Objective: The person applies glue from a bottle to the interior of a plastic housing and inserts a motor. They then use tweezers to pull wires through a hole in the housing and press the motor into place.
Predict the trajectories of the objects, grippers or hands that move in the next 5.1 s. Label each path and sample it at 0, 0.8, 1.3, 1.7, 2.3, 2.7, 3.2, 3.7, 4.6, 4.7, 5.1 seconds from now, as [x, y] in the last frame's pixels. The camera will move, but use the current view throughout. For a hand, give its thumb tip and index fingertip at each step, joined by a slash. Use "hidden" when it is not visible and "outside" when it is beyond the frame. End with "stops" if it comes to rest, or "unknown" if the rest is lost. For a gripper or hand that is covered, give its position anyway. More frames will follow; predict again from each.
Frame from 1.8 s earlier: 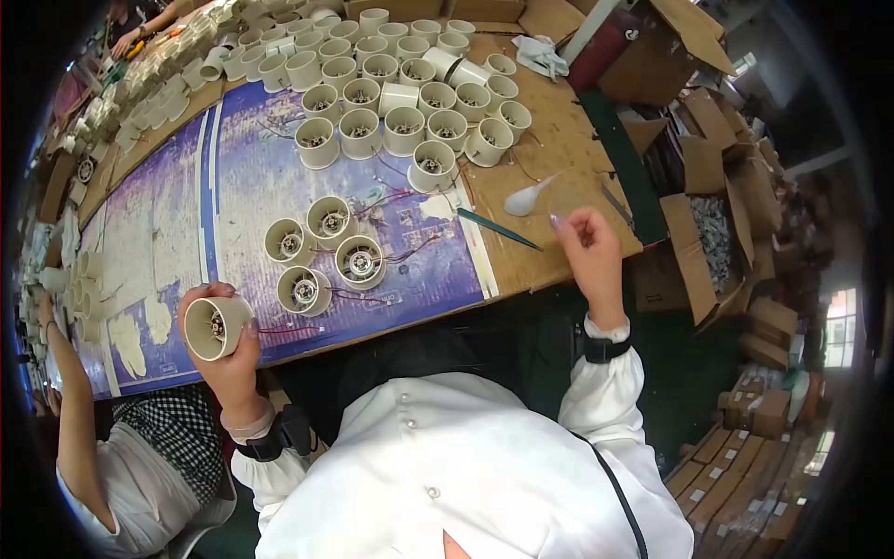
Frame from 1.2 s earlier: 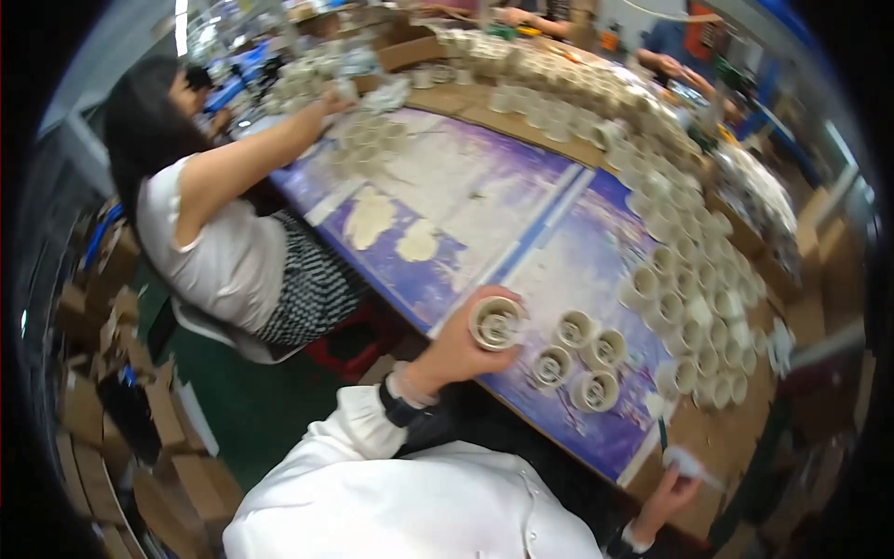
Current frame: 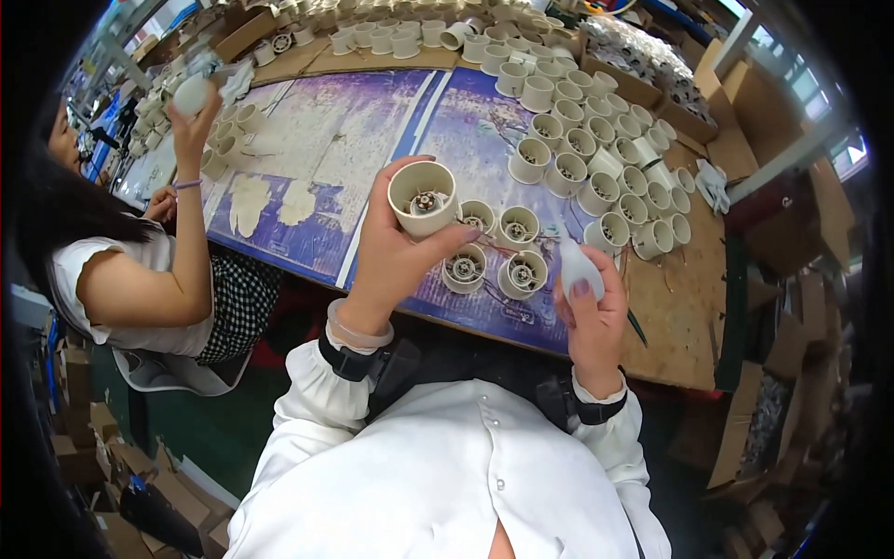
translucent glue bottle: [578, 267] [592, 278] [584, 282] [585, 290] [586, 306] [585, 312] [581, 321] [582, 327] [583, 333] stops
cream plastic motor housing: [423, 198] [437, 209] [436, 214] [452, 237] [459, 259] [460, 263] [461, 268] [462, 272] stops
left hand: [468, 232]/[431, 166] [446, 239]/[433, 183] [454, 246]/[432, 185] [478, 276]/[444, 198] [478, 293]/[458, 225] unknown
right hand: [576, 278]/[571, 251] [592, 280]/[597, 265] [575, 287]/[588, 269] [576, 296]/[589, 278] [577, 315]/[596, 297] [572, 330]/[597, 304] [558, 343]/[593, 312] [559, 352]/[594, 319] [559, 355]/[594, 322] stops

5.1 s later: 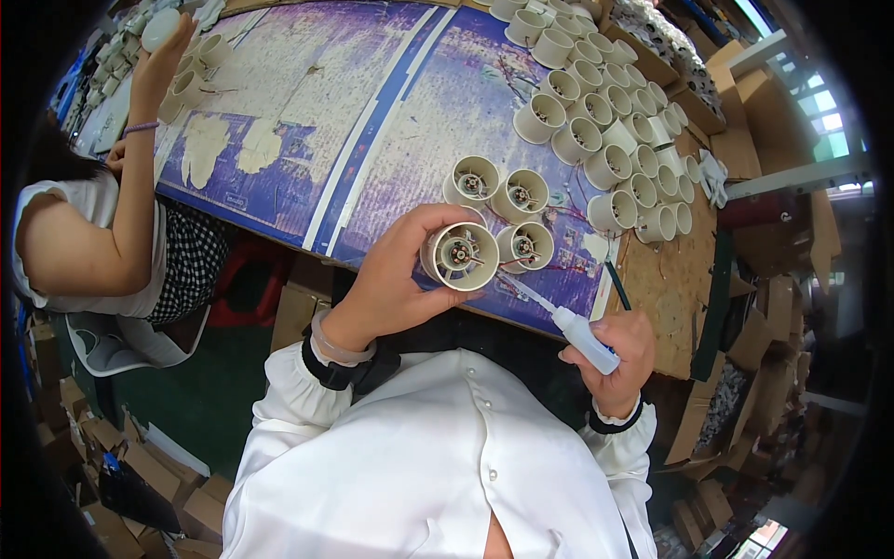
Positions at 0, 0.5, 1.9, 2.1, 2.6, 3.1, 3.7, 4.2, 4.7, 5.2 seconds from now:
translucent glue bottle: [584, 338] [626, 304] [578, 304] [575, 304] [574, 303] [575, 303] [572, 313] [569, 316] [567, 324] [565, 328]
cream plastic motor housing: [461, 256] [395, 220] [341, 162] stops
cream plastic motor housing: [462, 242] [462, 242] [431, 223] [432, 225] [444, 236] stops
left hand: [476, 289]/[467, 220] [424, 258]/[402, 187] [444, 262]/[418, 187] [446, 265]/[419, 188] [458, 271]/[435, 200] [461, 271]/[446, 202] stops
right hand: [549, 355]/[595, 329] [630, 312]/[622, 292] [570, 313]/[585, 293] [565, 313]/[582, 293] [562, 312]/[579, 293] [564, 310]/[582, 293] [549, 321]/[583, 305] [549, 329]/[581, 309] [542, 337]/[580, 314] [537, 340]/[578, 319]

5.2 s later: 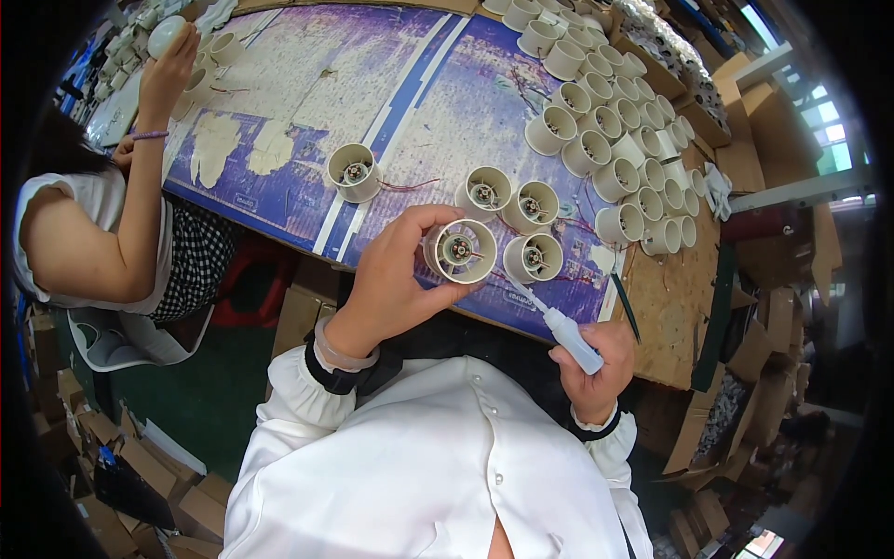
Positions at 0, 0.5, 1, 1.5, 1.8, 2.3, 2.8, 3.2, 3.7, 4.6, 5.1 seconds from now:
translucent glue bottle: [571, 340] [563, 345] [562, 350] [565, 349] [572, 343] [636, 315] [627, 309] [623, 303] [601, 288] [585, 296] [582, 296]
cream plastic motor housing: [460, 252] [459, 253] [459, 254] [457, 255] [457, 256] [404, 237] [367, 199] stops
cream plastic motor housing: [483, 193] [483, 193] [483, 193] [483, 193] [483, 193] [483, 193] [483, 193] [454, 187] [447, 197] [457, 223] [456, 225]
left hand: [469, 282]/[456, 217] [471, 284]/[454, 220] [471, 285]/[454, 221] [467, 284]/[451, 220] [464, 283]/[451, 221] [407, 261]/[397, 209] [468, 219]/[476, 148] [461, 224]/[458, 148] [467, 244]/[443, 156] [481, 269]/[453, 187] [485, 268]/[453, 191]
right hand: [544, 351]/[584, 331] [534, 355]/[576, 338] [538, 357]/[574, 343] [538, 357]/[577, 342] [542, 355]/[583, 335] [646, 323]/[636, 304] [639, 318]/[625, 297] [635, 311]/[622, 290] [606, 294]/[604, 274] [576, 305]/[589, 284] [578, 303]/[589, 285]

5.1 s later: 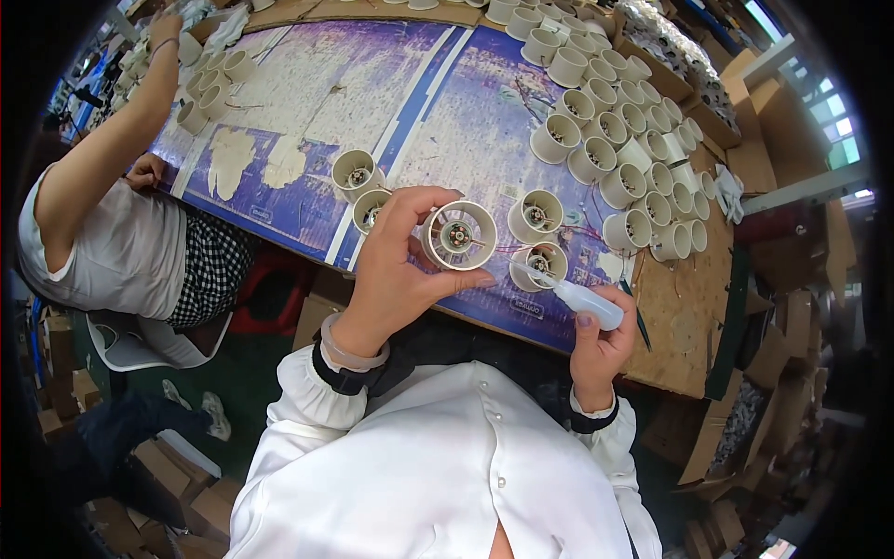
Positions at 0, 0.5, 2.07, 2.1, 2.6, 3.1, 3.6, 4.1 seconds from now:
translucent glue bottle: [587, 305] [586, 308] [586, 324] [586, 324] [636, 310] [644, 313] [645, 321] [634, 332]
cream plastic motor housing: [458, 236] [458, 235] [460, 246] [460, 246] [453, 248] [398, 249] [359, 207] [361, 213]
left hand: [488, 278]/[455, 203] [487, 276]/[456, 204] [487, 282]/[458, 212] [487, 282]/[458, 213] [480, 289]/[452, 218] [418, 273]/[391, 221] [379, 229]/[346, 184] [529, 287]/[528, 234]
right hand: [582, 312]/[594, 293] [572, 319]/[596, 298] [561, 335]/[595, 314] [561, 335]/[596, 314] [639, 318]/[638, 299] [656, 321]/[644, 298] [658, 331]/[646, 312] [642, 336]/[633, 316]

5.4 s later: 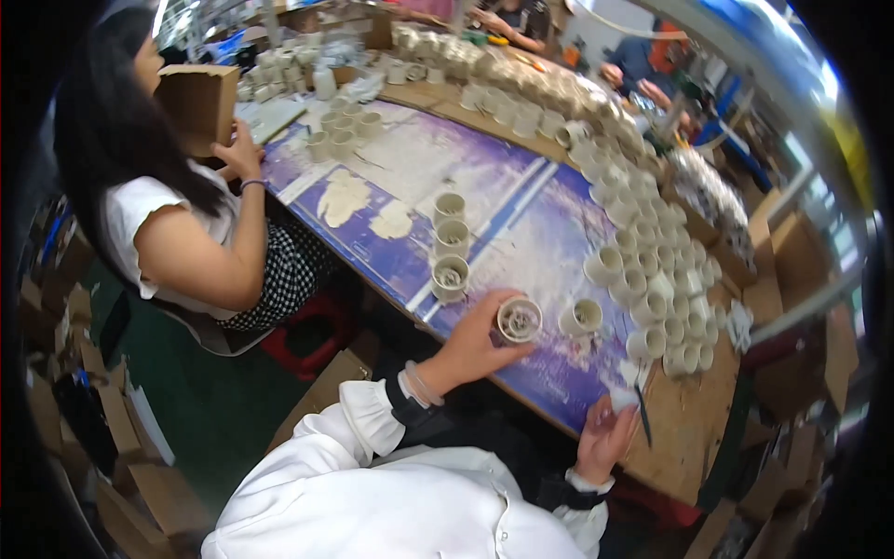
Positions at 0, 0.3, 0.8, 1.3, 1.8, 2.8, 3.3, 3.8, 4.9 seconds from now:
translucent glue bottle: [622, 398] [619, 388] [616, 394] [612, 395] [611, 397] [612, 396] [610, 396] [620, 380] [609, 397]
cream plastic motor housing: [517, 320] [522, 324] [534, 338] [535, 341] [535, 346] [537, 345] [537, 344] [541, 344] [532, 340]
left hand: [526, 348]/[518, 299] [530, 351]/[525, 301] [539, 362]/[538, 315] [539, 366]/[539, 319] [539, 368]/[544, 324] unknown
right hand: [636, 403]/[623, 390] [635, 393]/[619, 385] [632, 401]/[621, 381] [629, 400]/[615, 390] [627, 402]/[615, 388] [627, 401]/[615, 388] [626, 400]/[616, 383] [603, 396]/[605, 408] [624, 401]/[612, 387]

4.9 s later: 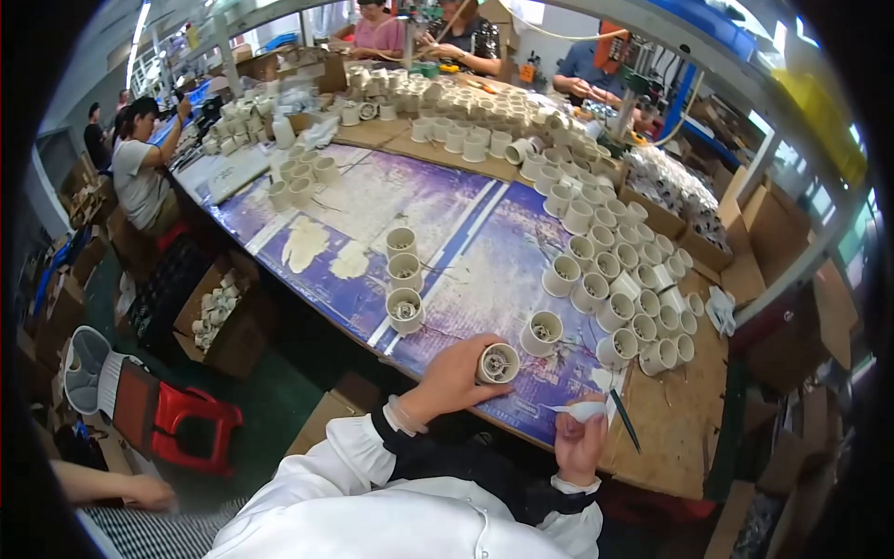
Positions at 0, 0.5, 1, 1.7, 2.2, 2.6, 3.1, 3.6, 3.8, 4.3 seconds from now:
translucent glue bottle: [585, 409] [583, 404] [546, 386] [557, 382] [566, 392] [569, 403] [560, 394] stops
cream plastic motor housing: [497, 363] [495, 362] [471, 350] [479, 348] [475, 351] stops
left hand: [508, 391]/[503, 344] [505, 386]/[500, 341] [480, 371]/[484, 330] [490, 375]/[488, 329] [484, 373]/[485, 332] [487, 378]/[491, 337] unknown
right hand: [601, 412]/[588, 399] [602, 409]/[586, 400] [549, 389]/[549, 379] [567, 381]/[558, 373] [580, 394]/[567, 383] [580, 404]/[572, 389] [576, 397]/[564, 381] [577, 409]/[565, 395] [578, 408]/[565, 393] [579, 402]/[566, 388]

